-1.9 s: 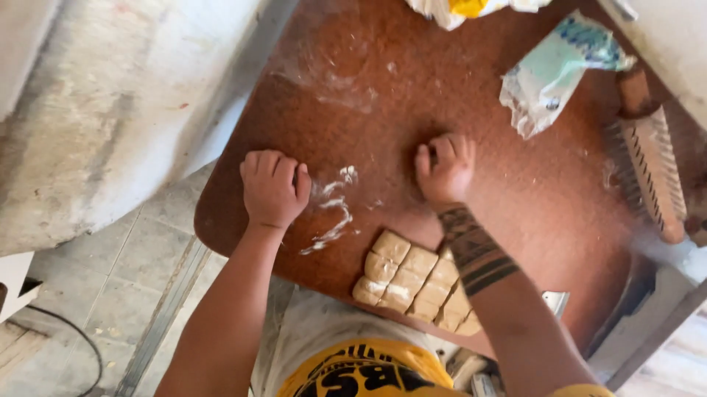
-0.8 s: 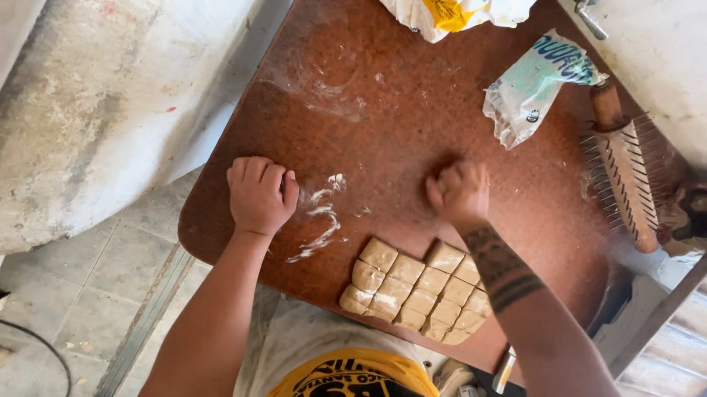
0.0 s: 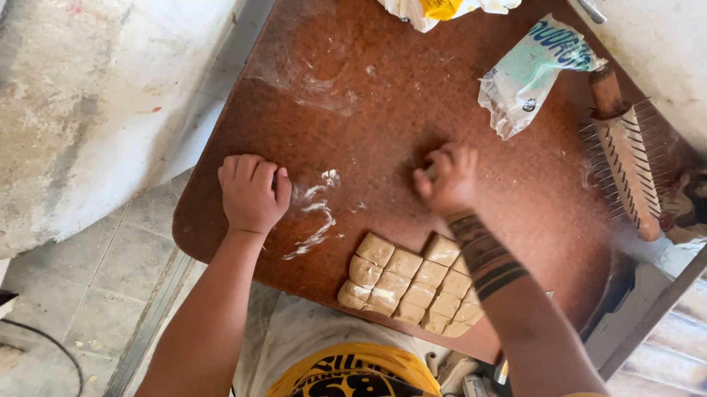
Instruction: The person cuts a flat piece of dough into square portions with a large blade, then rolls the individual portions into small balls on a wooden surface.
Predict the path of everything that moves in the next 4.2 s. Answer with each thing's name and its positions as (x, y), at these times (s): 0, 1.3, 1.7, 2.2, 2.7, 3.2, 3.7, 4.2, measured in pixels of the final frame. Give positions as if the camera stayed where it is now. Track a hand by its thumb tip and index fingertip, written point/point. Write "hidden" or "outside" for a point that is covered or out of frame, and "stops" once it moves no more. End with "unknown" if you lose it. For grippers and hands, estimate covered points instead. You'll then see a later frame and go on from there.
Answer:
tan dough ball: (432, 171) hidden hidden (440, 176) (442, 195) (468, 207) (506, 191) (506, 191)
left hand: (279, 170)/(273, 176) (278, 168)/(272, 174) (277, 167)/(273, 175) (277, 167)/(272, 175) (278, 167)/(272, 173) (279, 167)/(274, 172) (286, 177)/(279, 174) (294, 198)/(285, 193)
right hand: (413, 180)/(428, 170) (421, 175)/(432, 176) (426, 171)/(436, 172) (425, 172)/(437, 177) (430, 201)/(443, 178) (496, 184)/(462, 185) (532, 186)/(539, 173) (547, 193)/(544, 192)

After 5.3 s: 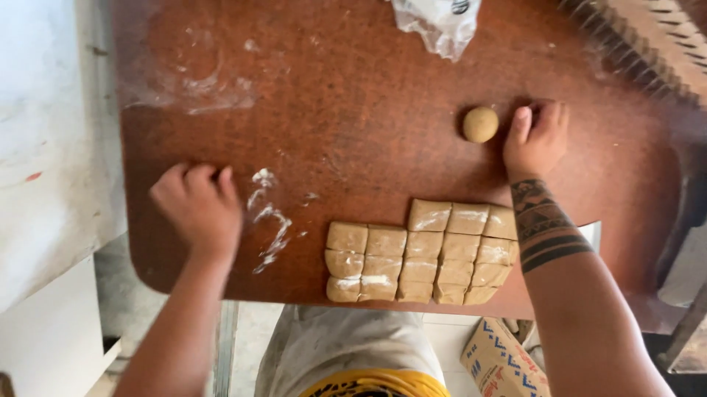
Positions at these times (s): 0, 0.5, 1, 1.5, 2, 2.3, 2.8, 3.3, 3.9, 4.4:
left hand: (232, 173)/(216, 179) (224, 156)/(227, 176) (252, 188)/(237, 188) (355, 164)/(339, 126) (167, 196)/(124, 167) (166, 191)/(121, 164) (173, 187)/(121, 162) stops
right hand: (522, 112)/(534, 113) (528, 108)/(536, 111) (533, 110)/(538, 112) (556, 112)/(542, 116) (323, 168)/(337, 167) (312, 176)/(325, 161) (342, 148)/(354, 136) (342, 182)/(342, 175) (320, 155)/(328, 149) (333, 143)/(344, 136)

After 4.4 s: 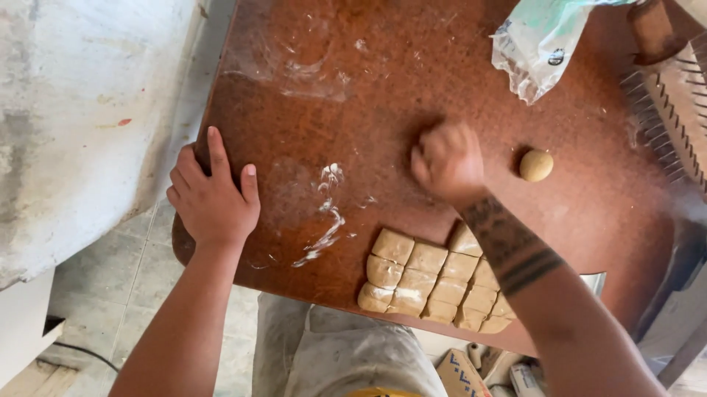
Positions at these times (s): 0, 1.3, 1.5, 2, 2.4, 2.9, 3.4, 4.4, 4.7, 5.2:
right hand: (407, 151)/(419, 146) (409, 154)/(417, 157) (404, 178)/(411, 180) (407, 140)/(418, 143) (399, 164)/(412, 163) (420, 141)/(436, 147) (401, 172)/(423, 162) (411, 136)/(430, 134) (415, 140)/(437, 138) (407, 142)/(423, 143)

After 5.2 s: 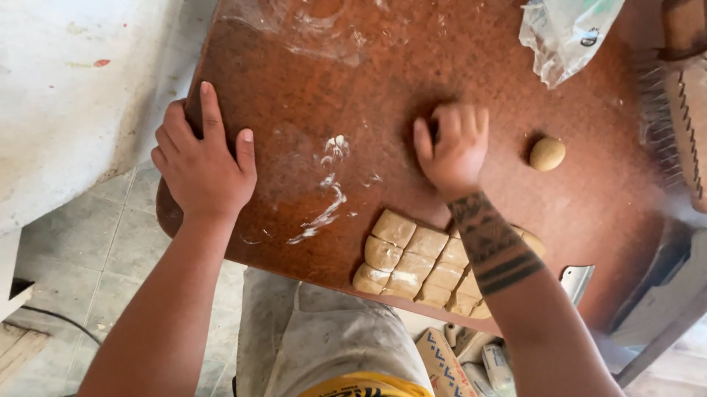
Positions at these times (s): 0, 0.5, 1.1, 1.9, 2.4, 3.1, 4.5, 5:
tan dough ball: hidden hidden (471, 143) (446, 148) (429, 152) hidden (564, 181) (566, 178)
left hand: (243, 127)/(205, 88) (243, 126)/(205, 87) (242, 127)/(203, 86) (242, 127)/(203, 87) (241, 128)/(202, 89) (241, 128)/(202, 89) (257, 134)/(222, 90) (257, 136)/(220, 92)
right hand: (422, 124)/(438, 126) (420, 139)/(440, 149) (455, 136)/(475, 132) (427, 132)/(434, 138) (408, 146)/(428, 141) (426, 148)/(437, 133) (593, 171)/(578, 170) (542, 194)/(585, 177)

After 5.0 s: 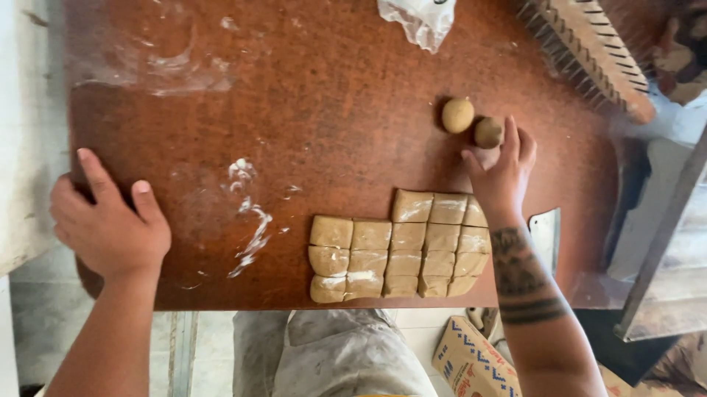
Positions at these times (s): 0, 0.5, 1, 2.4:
square dough piece: (331, 232) (323, 232) (305, 169) hidden
left hand: (137, 182)/(82, 152) (127, 181)/(72, 152) (128, 180)/(66, 150) (120, 177)/(64, 151)
right hand: (468, 154)/(500, 125) (319, 244)/(334, 228) (301, 177)/(305, 157) (266, 176)/(287, 183)

